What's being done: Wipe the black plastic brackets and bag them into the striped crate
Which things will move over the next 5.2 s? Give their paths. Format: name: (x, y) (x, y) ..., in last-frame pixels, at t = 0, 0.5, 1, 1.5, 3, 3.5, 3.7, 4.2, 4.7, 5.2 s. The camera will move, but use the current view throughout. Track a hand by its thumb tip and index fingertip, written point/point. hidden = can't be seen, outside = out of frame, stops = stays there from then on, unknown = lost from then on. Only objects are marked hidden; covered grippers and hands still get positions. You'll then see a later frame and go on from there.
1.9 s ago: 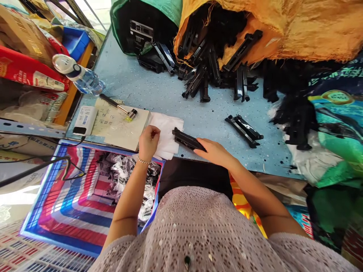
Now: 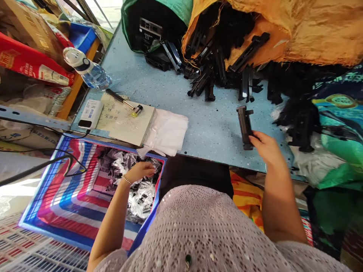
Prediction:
black plastic bracket: (246, 127) (206, 120) (191, 118) (188, 117) (136, 180) hidden hidden hidden hidden hidden
black plastic bracket: hidden hidden hidden hidden hidden hidden hidden hidden (212, 71) (229, 115)
black plastic bracket: hidden hidden hidden hidden hidden hidden hidden hidden (217, 86) (239, 105)
clear plastic bag: (167, 131) (167, 131) (168, 131) (167, 131) (138, 172) hidden hidden hidden hidden hidden
right hand: (247, 136)/(244, 133) (205, 131)/(200, 131) (191, 126)/(189, 129) (189, 125)/(187, 129) (180, 162)/(176, 159) (187, 145)/(186, 144) (187, 145)/(186, 143) (201, 129)/(198, 126) (221, 100)/(215, 92) (215, 110)/(211, 106)

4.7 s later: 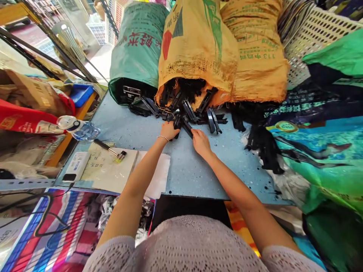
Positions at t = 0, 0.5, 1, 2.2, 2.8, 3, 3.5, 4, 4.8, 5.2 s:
black plastic bracket: (176, 122) (192, 161) (189, 174) (205, 173) stops
black plastic bracket: (188, 128) (208, 142) (208, 142) (182, 166) (188, 173) (195, 176) stops
black plastic bracket: (213, 121) (213, 121) (213, 121) (213, 121) (214, 120) (205, 129) (180, 164) (180, 172) (195, 172) (205, 172)
black plastic bracket: hidden hidden hidden hidden hidden (219, 137) (219, 137) (219, 137) (188, 178) (175, 170)
left hand: (179, 131)/(176, 126) (191, 162)/(186, 154) (189, 165)/(185, 155) (184, 168)/(181, 152) (183, 168)/(177, 161) (186, 160)/(181, 151) (183, 164)/(184, 163) (180, 168)/(174, 159) (189, 168)/(191, 161) (174, 160)/(176, 159)
right hand: (194, 137)/(189, 130) (188, 149)/(187, 144) (192, 154)/(194, 163) (188, 154)/(190, 159) (214, 126)/(215, 123) (209, 139)/(208, 133) (186, 153)/(188, 158) (211, 143)/(208, 144) (192, 157)/(194, 160) (179, 179)/(184, 184)

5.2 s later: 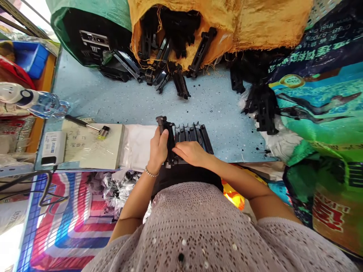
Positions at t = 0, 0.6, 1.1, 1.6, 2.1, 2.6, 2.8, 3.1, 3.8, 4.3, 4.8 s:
black plastic bracket: (204, 139) (204, 139) (204, 139) (206, 132) (223, 129) stops
black plastic bracket: (192, 134) (192, 134) (192, 134) (198, 142) (214, 134) stops
black plastic bracket: (167, 140) (189, 131) (189, 131) (189, 131) (189, 131) (189, 131) (189, 131) (189, 131) (189, 131) (189, 131) (182, 138)
black plastic bracket: (180, 83) (169, 105) (167, 136) (168, 146) (180, 179) (161, 145) (141, 144) (131, 139) (134, 160) (108, 216) hidden
clear plastic bag: (138, 147) (138, 147) (138, 147) (138, 147) (138, 147) (138, 147) (138, 147) (136, 147) (138, 147) (118, 207) hidden
left hand: (165, 129)/(167, 128) (163, 121)/(167, 114) (174, 130)/(173, 129) (169, 135)/(169, 138) (182, 150)/(188, 165) (151, 147)/(151, 150) (148, 147)/(149, 150) (145, 148)/(146, 148) (145, 160)/(152, 144) (124, 209)/(129, 202) (148, 180)/(147, 181)
right hand: (173, 149)/(178, 153) (184, 112)/(184, 122) (176, 123)/(180, 130) (202, 137)/(198, 127) (196, 159)/(182, 150) (183, 147)/(180, 141) (169, 140)/(166, 141) (156, 138)/(156, 139) (163, 152)/(161, 157) (180, 148)/(177, 145) (190, 144)/(190, 136)

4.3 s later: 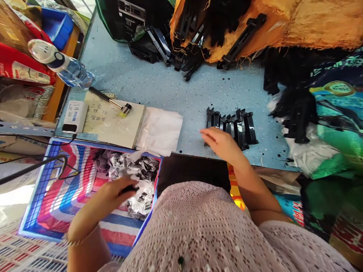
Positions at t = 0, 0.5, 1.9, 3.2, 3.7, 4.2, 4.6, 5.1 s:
black plastic bracket: (227, 127) (227, 127) (227, 127) (227, 127) (227, 127) (211, 136) (200, 127) (180, 121)
black plastic bracket: (213, 121) (203, 130) (180, 142) (177, 144) (130, 190) hidden hidden hidden
clear plastic bag: (161, 131) (161, 131) (161, 130) (159, 133) (129, 173) hidden hidden hidden
left hand: (136, 188)/(140, 183) (159, 166)/(158, 167) (154, 132)/(160, 121) (166, 155)/(174, 143) (138, 190)/(142, 187) unknown
right hand: (203, 139)/(198, 135) (211, 137)/(211, 130) (186, 145)/(183, 148) (182, 147)/(181, 148) (206, 146)/(204, 142) (218, 141)/(216, 137) (201, 133)/(197, 132) (180, 127)/(179, 129)

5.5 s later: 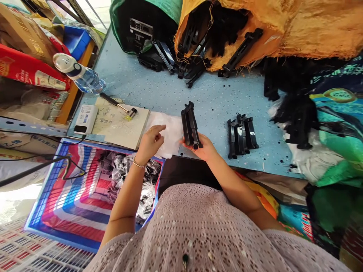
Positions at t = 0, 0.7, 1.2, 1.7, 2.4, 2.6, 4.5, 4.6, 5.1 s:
black plastic bracket: (250, 133) (250, 133) (250, 133) (250, 133) (250, 133) (250, 133) (244, 132) (229, 130) (188, 119)
black plastic bracket: (240, 137) (240, 137) (240, 137) (230, 138) (191, 124) (180, 124) hidden hidden hidden
black plastic bracket: (191, 125) (181, 142) (168, 141) hidden hidden hidden hidden hidden hidden
left hand: (162, 137)/(168, 127) (154, 139)/(158, 123) (169, 172)/(179, 160) (151, 177)/(148, 177) (172, 137)/(171, 139) (164, 136)/(164, 136) (156, 170)/(154, 169) (166, 164)/(165, 163) (172, 136)/(170, 138)
right hand: (190, 133)/(186, 136) (183, 147)/(182, 149) (184, 156)/(178, 150) (235, 146)/(238, 136) (193, 135)/(189, 134) (180, 133)/(179, 130) (247, 142)/(247, 141) (231, 141)/(228, 138) (189, 132)/(186, 132)

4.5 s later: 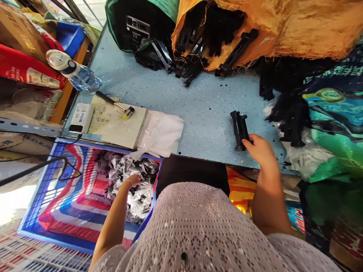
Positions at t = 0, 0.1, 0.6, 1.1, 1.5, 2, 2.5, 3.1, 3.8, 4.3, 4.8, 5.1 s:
black plastic bracket: (240, 130) (225, 128) (185, 118) (179, 144) (165, 137) hidden hidden hidden hidden hidden hidden hidden
black plastic bracket: (237, 52) (237, 52) (237, 52) (237, 52) (237, 52) (237, 52) (228, 73) (213, 110) (205, 118) (220, 133) stops
black plastic bracket: hidden hidden hidden hidden hidden (193, 71) (193, 71) (193, 71) (193, 71) (191, 83) (197, 125) (189, 120)
left hand: (154, 169)/(151, 168) (164, 163)/(162, 162) (169, 135)/(167, 136) (158, 137)/(165, 125) (171, 169)/(178, 158) unknown
right hand: (243, 140)/(242, 139) (227, 139)/(225, 136) (186, 130)/(183, 131) (187, 149)/(184, 151) (179, 157)/(175, 152) (195, 140)/(193, 137) unknown

